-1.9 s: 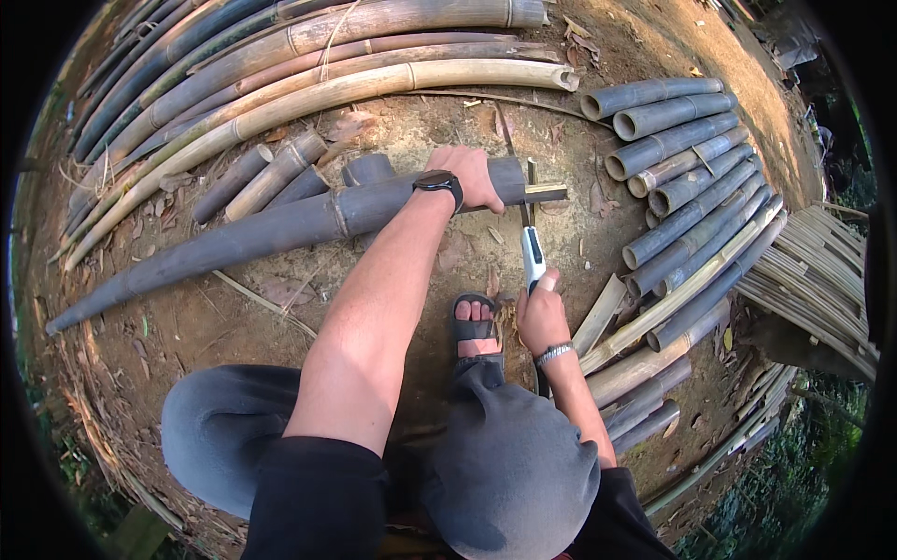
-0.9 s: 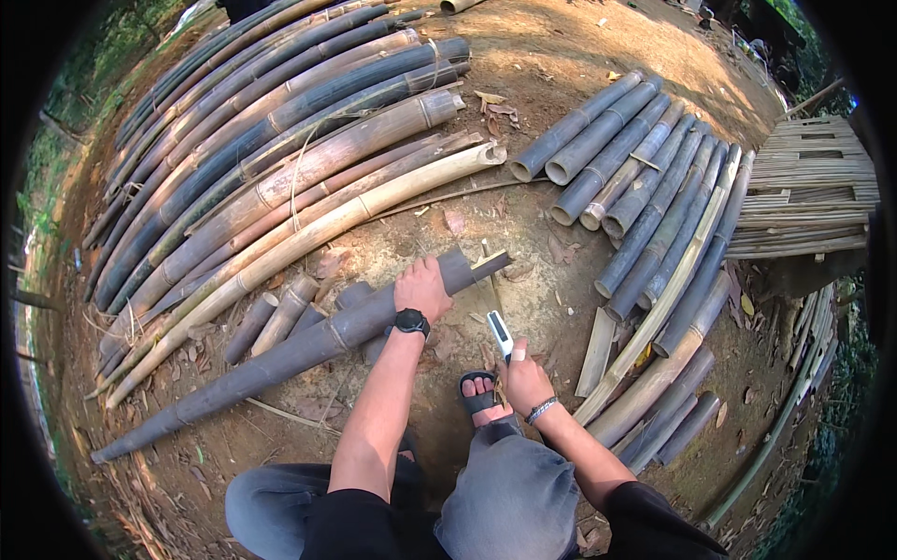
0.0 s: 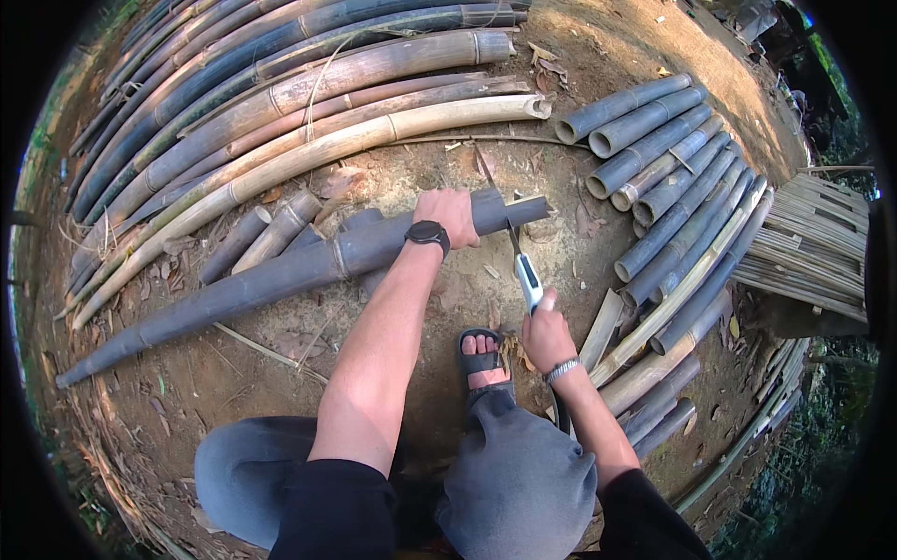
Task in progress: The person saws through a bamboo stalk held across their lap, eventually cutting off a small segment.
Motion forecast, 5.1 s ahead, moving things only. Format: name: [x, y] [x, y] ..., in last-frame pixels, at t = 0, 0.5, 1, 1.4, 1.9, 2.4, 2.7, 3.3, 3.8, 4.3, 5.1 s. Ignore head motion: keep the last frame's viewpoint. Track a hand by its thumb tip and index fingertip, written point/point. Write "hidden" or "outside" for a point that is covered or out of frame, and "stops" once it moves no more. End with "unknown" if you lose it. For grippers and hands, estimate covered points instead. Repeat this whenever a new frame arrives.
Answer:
long dark bamboo stalk: [273, 279] [263, 285] [268, 284] [266, 285] [267, 297] [282, 295] [279, 297] [289, 289] [282, 292] [288, 291] [329, 280]
hand saw with white and black handle: [527, 276] [541, 321] [517, 270] [524, 309] [516, 286] [514, 304] [506, 286] [516, 283] [539, 344] [517, 330] [495, 281]
small jagged bamboo segment: [527, 211] [520, 208] [517, 209] [504, 203] [518, 228] [511, 225] [508, 224] [519, 224] [533, 231] stops
left hand: [468, 241]/[450, 215] [466, 244]/[447, 215] [463, 244]/[445, 213] [458, 243]/[439, 213] [469, 257]/[449, 223] [466, 255]/[444, 220] [465, 256]/[445, 224] [468, 252]/[447, 221] [469, 255]/[447, 223] [460, 254]/[441, 218] [455, 257]/[438, 218]
right hand: [530, 324]/[550, 302] [538, 354]/[557, 332] [530, 326]/[544, 304] [530, 337]/[545, 318] [520, 327]/[539, 305] [522, 351]/[535, 335] [518, 339]/[531, 319] [531, 346]/[537, 331] [535, 374]/[557, 349] [526, 369]/[535, 347] [500, 329]/[514, 313]

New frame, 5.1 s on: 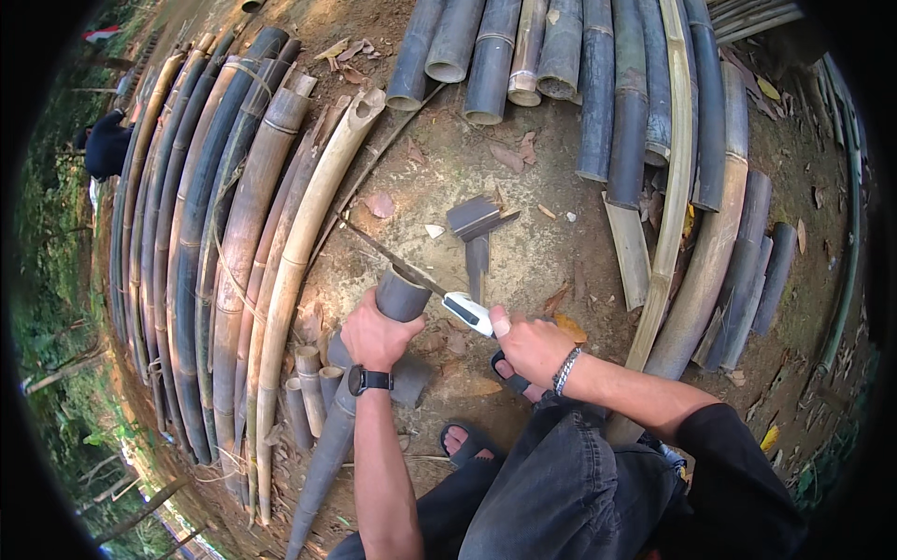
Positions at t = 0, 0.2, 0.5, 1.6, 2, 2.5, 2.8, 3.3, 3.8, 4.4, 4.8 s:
long dark bamboo stalk: [336, 431] [333, 437] [333, 439] [328, 443] [329, 449] [341, 441] [349, 432] [334, 434] [323, 449] [317, 433] [306, 432]
hand saw with white and black handle: [465, 311] [491, 337] [481, 332] [465, 337] [448, 337] [463, 367] [490, 340] [463, 299] [592, 282] [510, 295] [476, 310]
left hand: [417, 320]/[379, 297] [411, 321]/[375, 297] [414, 320]/[376, 296] [418, 320]/[379, 298] [406, 326]/[367, 305] [421, 316]/[387, 299] [426, 315]/[389, 293] [423, 318]/[384, 294] [403, 315]/[367, 285] [394, 319]/[356, 293] [383, 315]/[366, 293]
right hand: [504, 352]/[510, 322] [523, 358]/[527, 333] [512, 354]/[514, 325] [514, 357]/[517, 321] [497, 347]/[495, 312] [534, 346]/[529, 319] [527, 341]/[527, 311] [518, 337]/[512, 311] [590, 318]/[600, 288] [535, 325]/[543, 296] [530, 326]/[542, 301]

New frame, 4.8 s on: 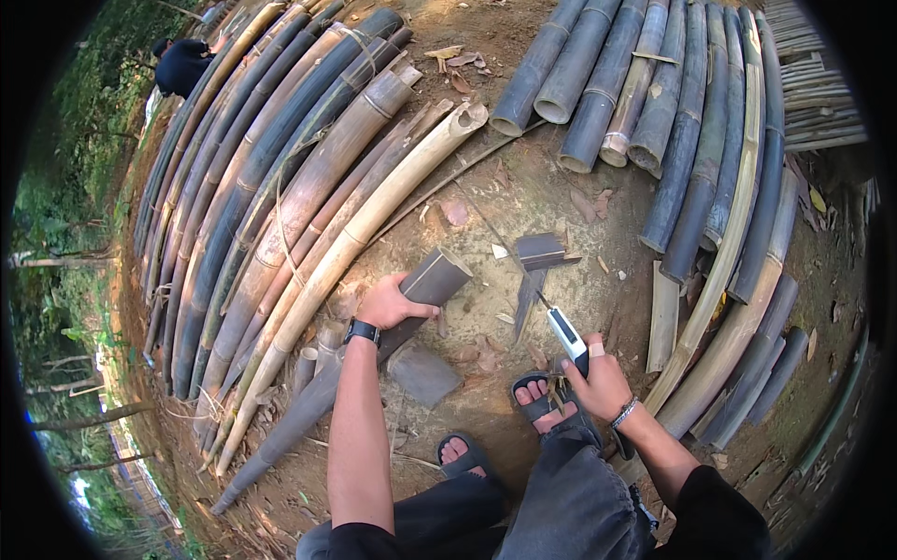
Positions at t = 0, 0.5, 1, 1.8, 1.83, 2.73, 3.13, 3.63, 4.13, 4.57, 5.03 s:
long dark bamboo stalk: [317, 399] [314, 390] [313, 393] [321, 410] [322, 412] [334, 450] stops
hand saw with white and black handle: [562, 330] [533, 332] [506, 351] [555, 363] [562, 359] [600, 345] [600, 345] [600, 345] [600, 345] [613, 359] [599, 323]
small jagged bamboo segment: [540, 251] [540, 251] [540, 251] [540, 251] [540, 251] [526, 257] [521, 263] [638, 325] [789, 339] hidden hidden
left hand: [436, 312]/[424, 288] [424, 296]/[425, 283] [426, 295]/[427, 281] [459, 317]/[428, 279] [461, 319]/[428, 278] [314, 512]/[278, 470] [290, 484]/[262, 448] [286, 482]/[255, 444] [283, 486]/[255, 450] stops
right hand: [567, 363]/[584, 343] [567, 350]/[584, 330] [560, 365]/[572, 341] [600, 348]/[612, 328] [605, 344]/[616, 325] [545, 272]/[525, 236] [530, 269]/[514, 247] [614, 337]/[668, 292] [780, 321]/[818, 319] [608, 337]/[619, 319] [591, 329]/[605, 316]

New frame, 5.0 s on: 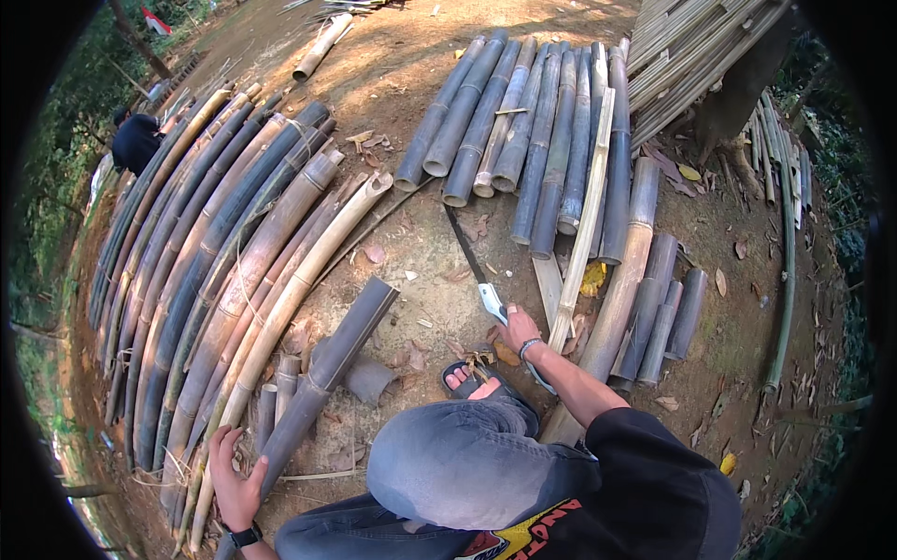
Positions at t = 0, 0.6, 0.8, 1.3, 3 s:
long dark bamboo stalk: [297, 417] [297, 417] [297, 417] [297, 417] [250, 484]
hand saw with white and black handle: [491, 298] [555, 253] [586, 222] [598, 226] hidden
left hand: [260, 464]/[237, 433] [262, 464]/[239, 430] [261, 465]/[239, 433] [269, 460]/[246, 430] [353, 365]/[328, 345]
right hand: [500, 325]/[509, 313] [554, 289]/[569, 271] [581, 251]/[596, 234] [523, 332]/[507, 308] unknown

